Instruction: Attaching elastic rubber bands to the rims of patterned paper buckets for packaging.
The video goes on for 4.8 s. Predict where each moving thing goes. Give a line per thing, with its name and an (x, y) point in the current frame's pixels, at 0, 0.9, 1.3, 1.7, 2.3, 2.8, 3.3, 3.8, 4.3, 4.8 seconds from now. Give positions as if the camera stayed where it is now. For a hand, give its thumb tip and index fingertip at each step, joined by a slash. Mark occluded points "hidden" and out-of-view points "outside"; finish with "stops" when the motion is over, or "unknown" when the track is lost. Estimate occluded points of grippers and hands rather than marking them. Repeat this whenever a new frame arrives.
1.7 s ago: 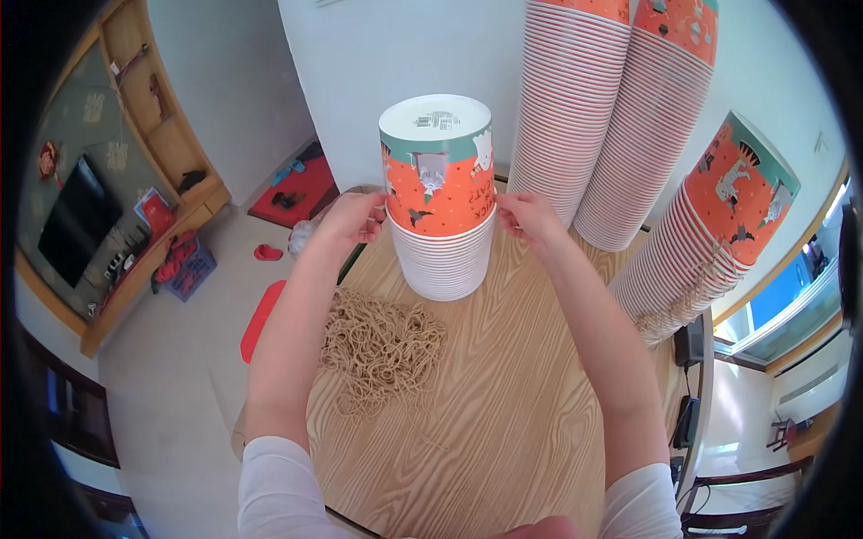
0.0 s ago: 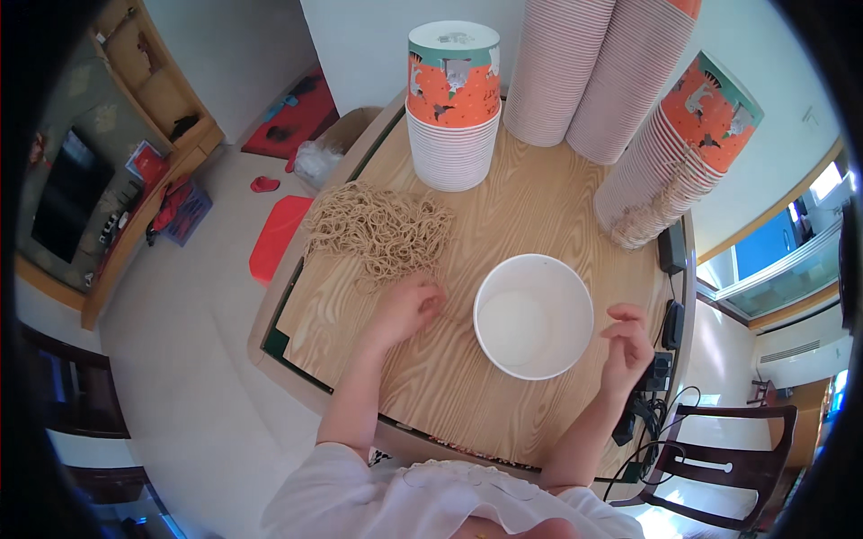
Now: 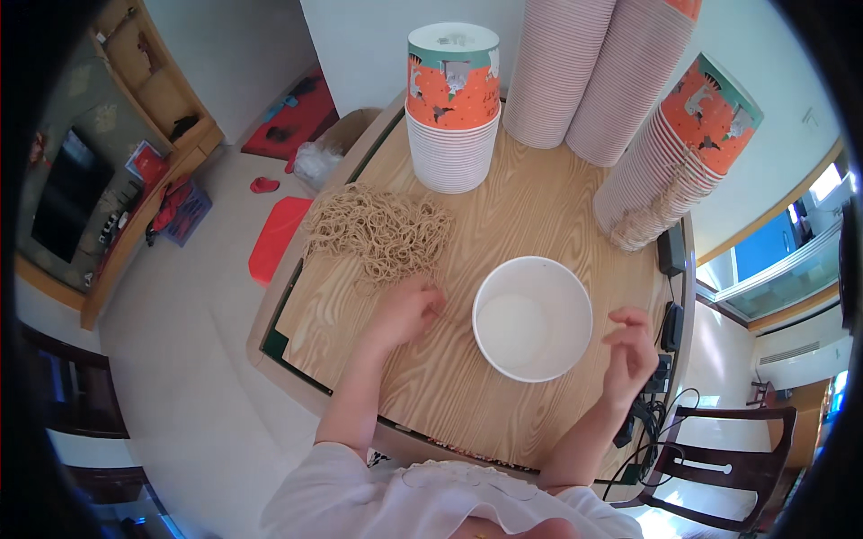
piece of tan twine: hidden (536, 204) (528, 209) (516, 187) (570, 222) (556, 199) (556, 217) (563, 229) (564, 217) (552, 228)
left hand: (433, 305)/(437, 298) (513, 204)/(512, 201) (495, 212)/(493, 206) (402, 198)/(397, 180) (545, 235)/(546, 225) (510, 206)/(508, 196) (542, 224)/(541, 213) (565, 239)/(567, 186) (557, 232)/(556, 203) (552, 232)/(550, 226)
right hand: (608, 342)/(603, 347) (561, 213)/(557, 203) (555, 206)/(555, 203) (622, 194)/(623, 193) (586, 225)/(591, 217) (606, 205)/(609, 202) (565, 225)/(570, 213) (560, 229)/(563, 219) (565, 231)/(570, 219) (563, 222)/(565, 227)

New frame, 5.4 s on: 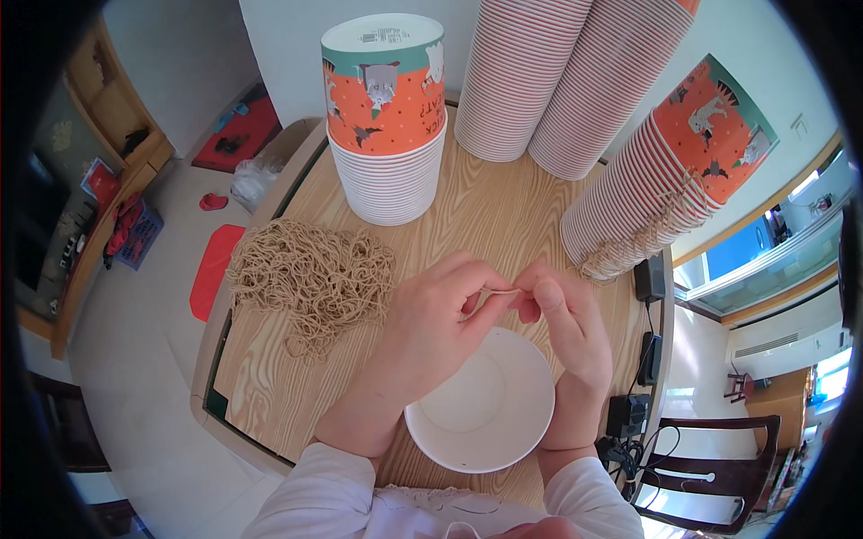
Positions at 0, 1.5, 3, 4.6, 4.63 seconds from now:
orange patterned paper bucket: (480, 400) (480, 400) (480, 400) (458, 393) (459, 393)
piece of tan twine: (504, 291) (514, 293) (499, 355) (492, 320) (493, 320)
left hand: (504, 300)/(496, 292) (502, 301)/(501, 291) (491, 347)/(484, 355) (465, 337)/(460, 331) (466, 337)/(461, 331)
right hand: (529, 279)/(524, 307) (522, 301)/(523, 299) (508, 364)/(519, 353) (505, 323)/(503, 318) (504, 324)/(500, 318)

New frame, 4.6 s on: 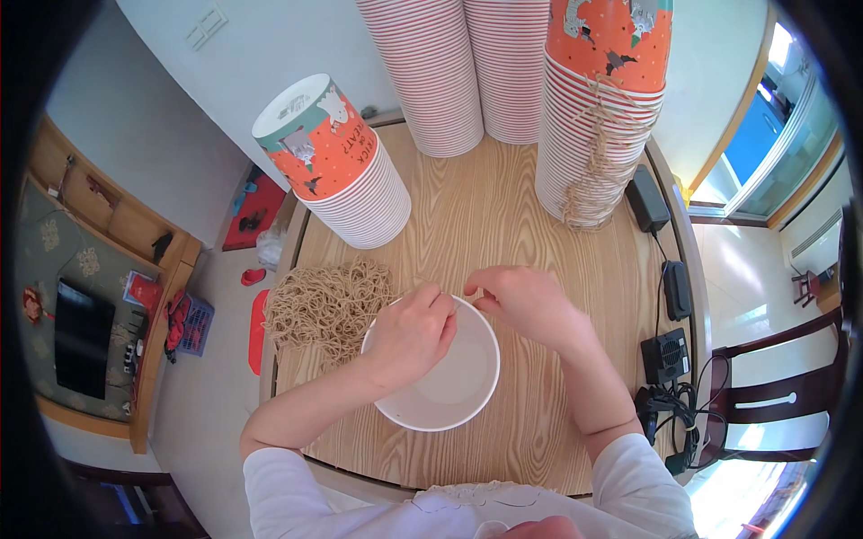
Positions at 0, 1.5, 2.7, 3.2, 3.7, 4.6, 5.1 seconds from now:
orange patterned paper bucket: (438, 369) (462, 404) (471, 394) (458, 400) (454, 400) (468, 395) (465, 398)
piece of tan twine: (471, 298) (484, 342) (494, 331) (488, 336) (482, 331) (506, 334) (503, 343)
left hand: (449, 321)/(442, 316) (472, 346)/(482, 333) (485, 336)/(485, 329) (466, 340)/(472, 343) (459, 332)/(468, 330) (493, 347)/(503, 335) (489, 354)/(490, 348)
right hand: (482, 299)/(480, 294) (501, 316)/(504, 311) (503, 310)/(509, 307) (494, 317)/(497, 312) (487, 306)/(494, 306) (503, 312)/(509, 313) (506, 330)/(513, 334)

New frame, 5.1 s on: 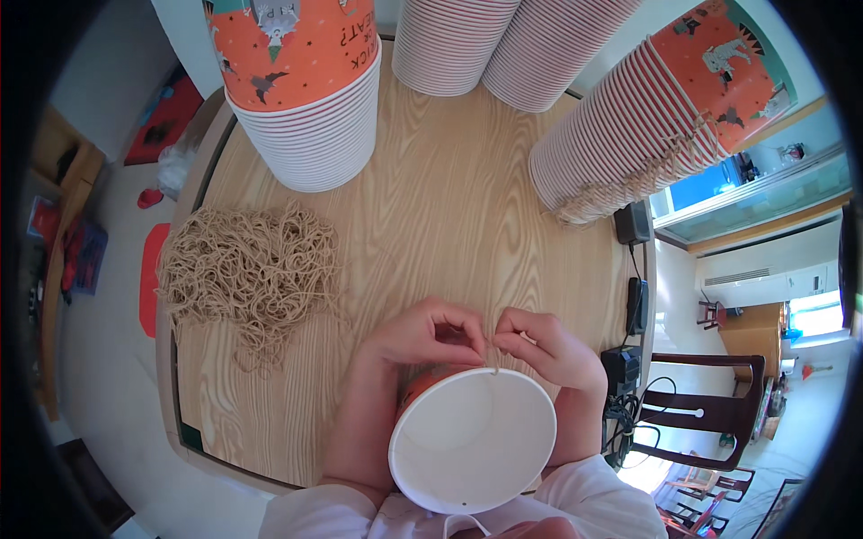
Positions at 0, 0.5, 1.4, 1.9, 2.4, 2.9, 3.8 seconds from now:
left hand: (475, 366)/(477, 359) (475, 350)/(474, 348) (476, 342)/(477, 332) (478, 340)/(473, 330) (479, 340)/(474, 331) (477, 342)/(475, 335) (473, 338)/(467, 345)
right hand: (499, 340)/(503, 343) (500, 350)/(505, 353) (505, 358)/(501, 328) (489, 346)/(490, 332) (480, 341)/(479, 327) (506, 344)/(504, 331) (507, 343)/(511, 332)

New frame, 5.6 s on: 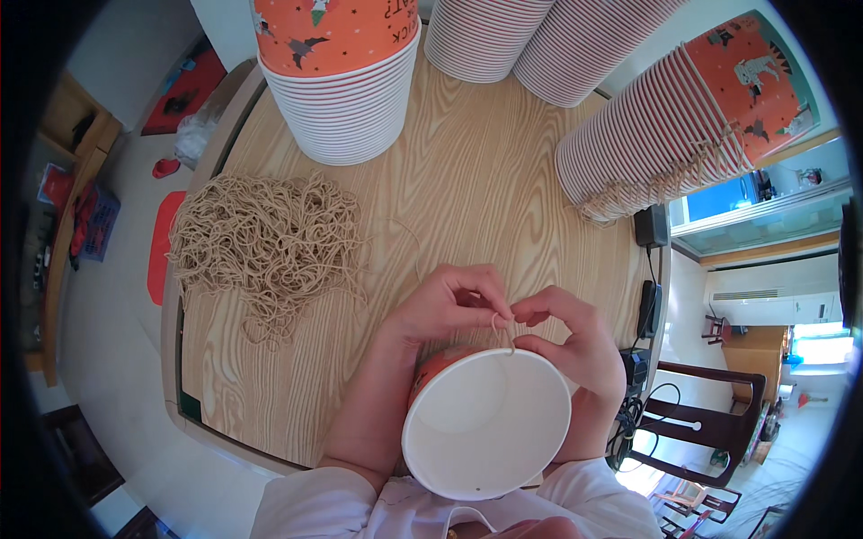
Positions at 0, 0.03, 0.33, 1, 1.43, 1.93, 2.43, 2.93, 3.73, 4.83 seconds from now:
left hand: (499, 327)/(503, 320) (499, 324)/(503, 317) (499, 318)/(501, 311) (484, 337)/(495, 344) (493, 326)/(518, 322) (500, 335)/(510, 326) (502, 333)/(506, 326) (492, 319)/(499, 312) (492, 333)/(503, 315) (501, 341)/(509, 333)
right hand: (521, 339)/(519, 313) (518, 340)/(517, 312) (496, 338)/(500, 317) (520, 337)/(524, 325) (526, 334)/(531, 321) (521, 336)/(529, 322) (517, 334)/(518, 310) (517, 347)/(510, 323) (521, 351)/(517, 342) (520, 346)/(516, 337)

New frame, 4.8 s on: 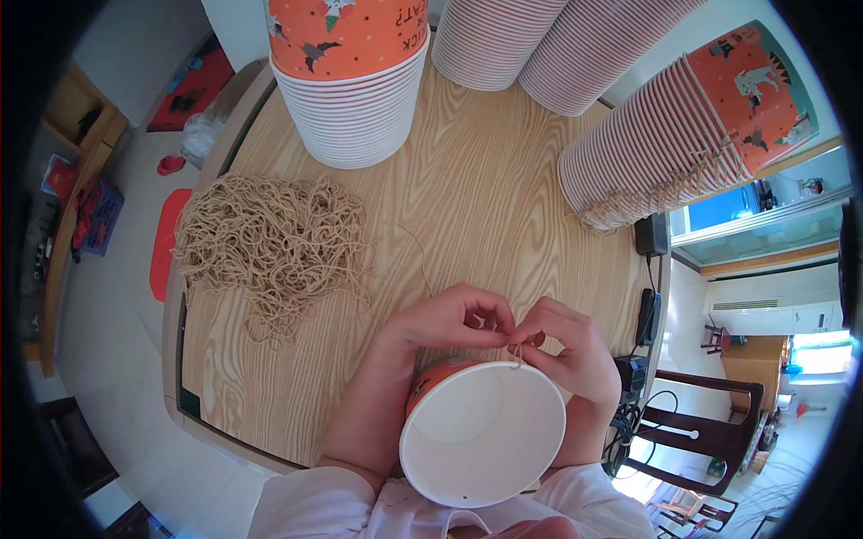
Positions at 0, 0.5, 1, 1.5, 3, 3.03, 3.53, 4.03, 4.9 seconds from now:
left hand: (502, 345)/(510, 337) (498, 336)/(506, 325) (495, 334)/(502, 324) (500, 339)/(507, 329) (499, 319)/(507, 312) (499, 319)/(508, 311) (501, 315)/(505, 308) (496, 292)/(494, 288) (500, 338)/(503, 329)
right hand: (520, 350)/(517, 341) (518, 340)/(519, 327) (525, 339)/(526, 327) (522, 343)/(521, 332) (512, 327)/(513, 310) (512, 326)/(514, 309) (519, 330)/(514, 318) (523, 360)/(515, 353) (521, 342)/(520, 332)

